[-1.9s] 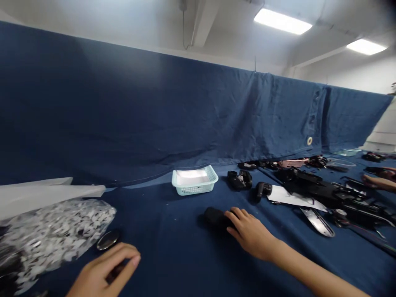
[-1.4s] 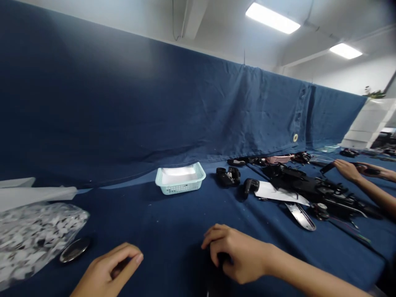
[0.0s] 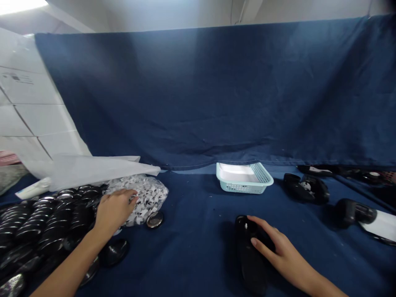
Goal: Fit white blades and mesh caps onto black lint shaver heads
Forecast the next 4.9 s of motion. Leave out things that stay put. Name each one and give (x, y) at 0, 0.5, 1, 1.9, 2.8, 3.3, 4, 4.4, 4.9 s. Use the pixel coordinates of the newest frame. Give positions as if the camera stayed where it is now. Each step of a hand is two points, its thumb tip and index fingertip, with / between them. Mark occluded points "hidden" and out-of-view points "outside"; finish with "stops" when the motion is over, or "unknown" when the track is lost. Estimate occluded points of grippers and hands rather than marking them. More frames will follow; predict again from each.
black lint shaver body: (251, 253) (247, 268) (249, 277) stops
white plastic blade rotor: (134, 198) (214, 257) (243, 237) (272, 213) (296, 232) (295, 235) (302, 236) (301, 232) (298, 233)
left hand: (137, 196)/(136, 194) (210, 239)/(206, 249) (241, 230)/(239, 235) (264, 224)/(273, 212) (281, 230)/(296, 224) (280, 233)/(291, 217) (285, 238)/(292, 210) (285, 240)/(298, 219) (282, 239)/(296, 222)
right hand: (255, 240)/(249, 219) (255, 260)/(244, 233) (258, 245)/(251, 237) (285, 226)/(271, 204) (315, 243)/(290, 221) (315, 248)/(291, 224) (318, 248)/(294, 224) (314, 238)/(299, 221) (309, 238)/(294, 212)

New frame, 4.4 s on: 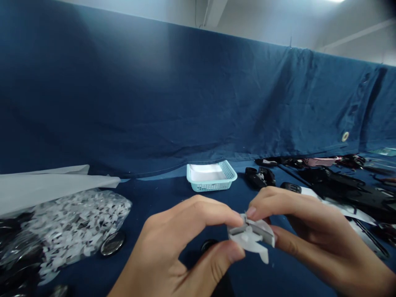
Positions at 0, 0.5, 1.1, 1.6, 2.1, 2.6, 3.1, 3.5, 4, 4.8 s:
white plastic blade rotor: (251, 235) (250, 235) (247, 231) (246, 231) (247, 230) (245, 228) (247, 227) (244, 224) (242, 212) (239, 195)
left hand: (240, 246)/(247, 226) (238, 245)/(247, 228) (232, 238)/(247, 224) (231, 234)/(241, 213) (232, 237)/(241, 217) (229, 231)/(231, 191) (232, 234)/(239, 205) (231, 228)/(239, 210) (223, 226)/(238, 210) (213, 211)/(211, 191)
right hand: (262, 235)/(250, 224) (260, 235)/(246, 215) (260, 229)/(247, 210) (258, 227)/(242, 209) (261, 230)/(245, 213) (260, 230)/(243, 209) (262, 222)/(252, 219) (259, 221)/(251, 213) (243, 216)/(237, 225) (243, 196)/(242, 199)

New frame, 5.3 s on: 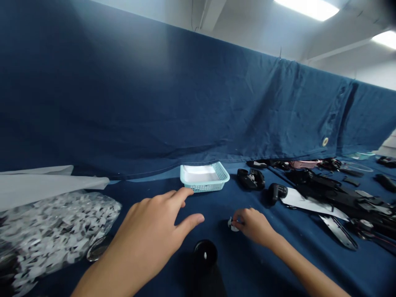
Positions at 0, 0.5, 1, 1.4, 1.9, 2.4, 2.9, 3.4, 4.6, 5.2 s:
black lint shaver body: (208, 275) (208, 275) (208, 275) (208, 275) (208, 275) (208, 275) (208, 275) (215, 277) (226, 278) (223, 281)
white plastic blade rotor: (233, 224) (233, 214) (243, 199) (237, 205) (258, 190) (228, 214) (227, 213) (229, 212) (233, 214) (235, 227)
left hand: (200, 212)/(195, 195) (207, 234)/(203, 206) (206, 232)/(206, 203) (206, 235)/(208, 207) (209, 240)/(210, 213) (207, 270)/(224, 239) (212, 272)/(225, 242) (215, 287)/(219, 248) (220, 289)/(207, 254) (237, 235)/(239, 221)
right hand: (236, 222)/(234, 224) (239, 210)/(239, 211) (246, 202)/(246, 202) (239, 208)/(238, 209) (259, 193)/(257, 190) (231, 214)/(229, 213) (231, 213)/(230, 213) (234, 210)/(229, 207) (236, 211)/(234, 212) (240, 225)/(231, 211)

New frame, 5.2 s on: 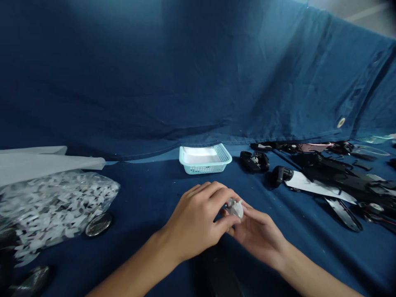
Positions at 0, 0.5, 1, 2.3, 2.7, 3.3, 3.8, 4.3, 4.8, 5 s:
white plastic blade rotor: (235, 209) (239, 215) (237, 216) (260, 228) (266, 240) (263, 236) (257, 227) (249, 218) (240, 211) (237, 211)
left hand: (237, 218)/(240, 203) (238, 218)/(247, 209) (238, 220)/(244, 213) (252, 247)/(264, 241) (259, 251)/(273, 261) (255, 248)/(263, 245) (244, 232)/(261, 226) (240, 221)/(252, 219) (231, 212)/(242, 209) (231, 211)/(241, 207)
right hand: (240, 207)/(231, 193) (243, 212)/(231, 197) (240, 209)/(229, 199) (272, 233)/(272, 237) (277, 238)/(279, 252) (275, 245)/(278, 250) (271, 238)/(272, 235) (258, 228)/(253, 192) (244, 212)/(231, 195) (242, 213)/(229, 198)

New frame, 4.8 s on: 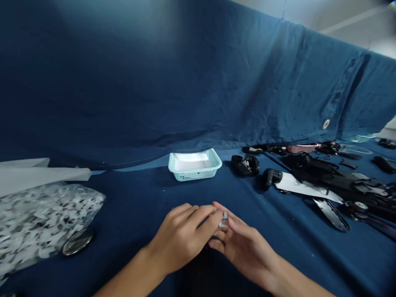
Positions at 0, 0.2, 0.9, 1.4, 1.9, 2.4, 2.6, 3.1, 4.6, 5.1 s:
black lint shaver body: (204, 271) (204, 271) (204, 271) (204, 271) (204, 271) (200, 278) (201, 281) (198, 278) stops
white plastic blade rotor: (222, 220) (220, 220) (220, 224) (222, 225) (219, 220) (203, 226) (187, 236) (190, 244) (190, 238) (194, 241)
left hand: (212, 222)/(223, 219) (213, 221)/(223, 217) (214, 223)/(227, 215) (215, 224)/(229, 216) (215, 224)/(225, 212) (199, 231)/(209, 221) (186, 236)/(193, 235) (189, 242)/(202, 246) (186, 230)/(192, 239) (190, 233)/(196, 242)
right hand: (227, 222)/(215, 204) (225, 222)/(214, 206) (227, 226)/(215, 209) (232, 213)/(220, 202) (225, 210)/(222, 207) (204, 262)/(199, 225) (199, 271)/(193, 229) (199, 269)/(194, 228) (199, 268)/(196, 223) (199, 268)/(195, 224)

